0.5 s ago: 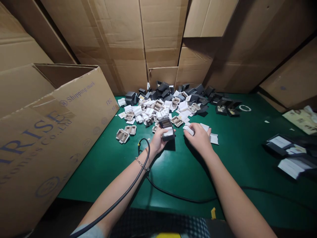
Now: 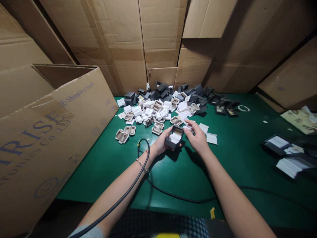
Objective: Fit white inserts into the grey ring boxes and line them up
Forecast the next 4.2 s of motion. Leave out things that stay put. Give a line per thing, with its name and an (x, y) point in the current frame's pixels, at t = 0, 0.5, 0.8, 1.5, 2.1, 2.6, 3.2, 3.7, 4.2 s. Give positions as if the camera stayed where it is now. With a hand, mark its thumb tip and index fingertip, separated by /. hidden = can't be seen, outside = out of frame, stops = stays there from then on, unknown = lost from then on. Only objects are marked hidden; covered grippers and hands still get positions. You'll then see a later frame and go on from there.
grey ring box: (174, 138) (175, 131) (170, 127) (170, 131) (169, 127) (172, 129) (172, 128) (171, 130) (169, 131)
white folded insert: (187, 128) (187, 129) (187, 130) (186, 131) (182, 128) (177, 134) (177, 135) (179, 133) (183, 134)
left hand: (172, 127)/(179, 127) (160, 121)/(173, 125) (171, 129)/(172, 125) (171, 130)/(171, 125) (172, 132)/(168, 118) (169, 132)/(172, 123) (171, 132)/(173, 126) (173, 137)/(172, 127) (171, 136)/(172, 128)
right hand: (184, 130)/(183, 122) (179, 132)/(184, 127) (176, 133)/(178, 129) (185, 134)/(187, 124) (183, 134)/(186, 119) (181, 140)/(177, 136) (181, 141)/(177, 135) (183, 138)/(180, 130) (185, 137)/(183, 128)

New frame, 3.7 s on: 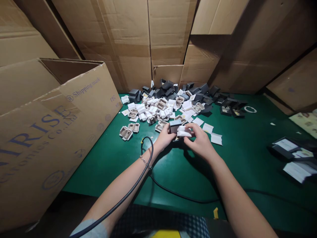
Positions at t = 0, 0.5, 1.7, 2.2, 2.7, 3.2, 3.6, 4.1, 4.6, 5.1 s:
grey ring box: (175, 128) (173, 129) (180, 135) (181, 134) (177, 134) (176, 132) (175, 133) (175, 134) (178, 129) (172, 126)
white folded insert: (184, 132) (187, 133) hidden hidden hidden (190, 131) stops
left hand: (178, 135)/(177, 125) (176, 135)/(176, 126) (181, 139)/(181, 132) (182, 139)/(183, 132) (178, 133)/(178, 131) (177, 129)/(176, 127) (179, 131)/(178, 128) (176, 132)/(177, 130) (177, 128)/(179, 128) (174, 130)/(174, 125)
right hand: (187, 137)/(185, 129) (189, 136)/(187, 127) (183, 134)/(180, 129) (183, 133)/(180, 130) (178, 135)/(178, 127) (177, 135)/(174, 128) (174, 135)/(174, 129) (173, 136)/(170, 132) (179, 130)/(176, 126) (186, 136)/(186, 124)

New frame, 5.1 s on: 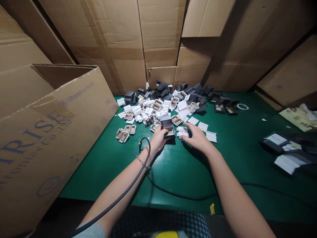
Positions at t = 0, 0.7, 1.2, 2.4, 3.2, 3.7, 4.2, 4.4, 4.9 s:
grey ring box: (167, 126) (167, 127) (169, 125) (176, 129) (171, 129) (170, 129) (172, 130) (173, 130) (176, 134)
white folded insert: (182, 132) (183, 133) (179, 133) (175, 132) hidden hidden (193, 133) stops
left hand: (170, 130)/(170, 126) (168, 128)/(168, 126) (170, 131)/(171, 127) (177, 132)/(178, 133) (174, 131)/(174, 129) (173, 135)/(174, 130) (175, 136)/(176, 129) (174, 137)/(176, 130) (175, 140)/(175, 139)
right hand: (182, 135)/(182, 123) (182, 137)/(181, 126) (180, 138)/(178, 130) (177, 133)/(175, 131) (181, 129)/(174, 127) (181, 128)/(175, 129) (174, 133)/(172, 132) (174, 133)/(171, 130) (178, 133)/(176, 135)

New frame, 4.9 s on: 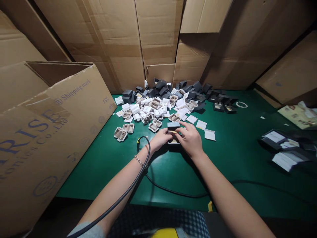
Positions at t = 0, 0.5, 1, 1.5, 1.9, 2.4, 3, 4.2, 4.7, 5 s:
grey ring box: (174, 132) (174, 134) (176, 134) (175, 133) (173, 134) (171, 133) (167, 129) (169, 127) (173, 128) (173, 127)
white folded insert: (191, 131) (191, 131) (191, 131) (191, 131) (191, 131) (191, 131) (188, 134) (181, 132) (176, 136) (176, 133)
left hand: (173, 138)/(174, 137) (173, 139)/(174, 136) (173, 140)/(176, 136) (173, 138)/(175, 135) (172, 131)/(174, 130) (171, 131)/(173, 129) (172, 132)/(170, 126) (170, 126)/(169, 122) (172, 125)/(172, 126) (172, 133)/(173, 125)
right hand: (176, 132)/(174, 133) (177, 131)/(178, 125) (173, 132)/(173, 130) (174, 132)/(172, 129) (177, 133)/(172, 130) (174, 133)/(171, 126) (185, 131)/(184, 124) (182, 137)/(178, 127) (180, 140)/(172, 133) (179, 138)/(173, 129)

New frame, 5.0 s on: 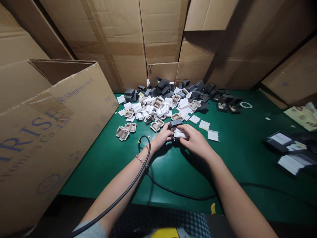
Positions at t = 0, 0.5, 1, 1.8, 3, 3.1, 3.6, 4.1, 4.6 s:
grey ring box: (175, 127) (172, 129) (170, 129) (174, 131) (165, 129) (166, 129) (168, 128) (170, 129) (175, 129)
white folded insert: (179, 134) (189, 130) (190, 130) (193, 132) (193, 132) (193, 132) (191, 133) (174, 140) (171, 140)
left hand: (175, 133)/(175, 125) (173, 133)/(172, 124) (174, 131)/(173, 123) (175, 135)/(174, 127) (166, 127)/(167, 122) unknown
right hand: (182, 138)/(175, 129) (189, 135)/(185, 125) (188, 131)/(180, 121) (184, 140)/(172, 130) (174, 139)/(171, 126) (180, 134)/(180, 121) (191, 135)/(189, 128) (177, 143)/(171, 133) (179, 141)/(169, 135)

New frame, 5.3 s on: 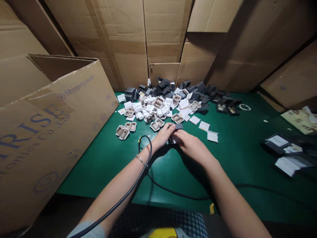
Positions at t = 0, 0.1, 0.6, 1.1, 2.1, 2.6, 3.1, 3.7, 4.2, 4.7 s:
grey ring box: (177, 129) (176, 129) (177, 129) (174, 124) (171, 124) (167, 123) (170, 122) (173, 128) (174, 131) (176, 133)
white folded insert: (174, 139) (174, 139) (175, 139) (173, 133) (167, 136) (172, 128) (179, 125) (183, 126) (179, 127) hidden
left hand: (176, 125)/(176, 127) (175, 125)/(176, 127) (172, 134)/(177, 126) (171, 126)/(171, 115) (170, 126)/(170, 123) (166, 119)/(163, 115) (175, 126)/(175, 124) (181, 131)/(179, 127) stops
right hand: (180, 141)/(169, 135) (180, 140)/(170, 134) (180, 139)/(171, 134) (178, 136)/(169, 126) (169, 138)/(162, 131) (169, 135)/(174, 120) (179, 134)/(178, 119) (181, 130)/(180, 122) (181, 128)/(179, 127) (182, 127)/(180, 128)

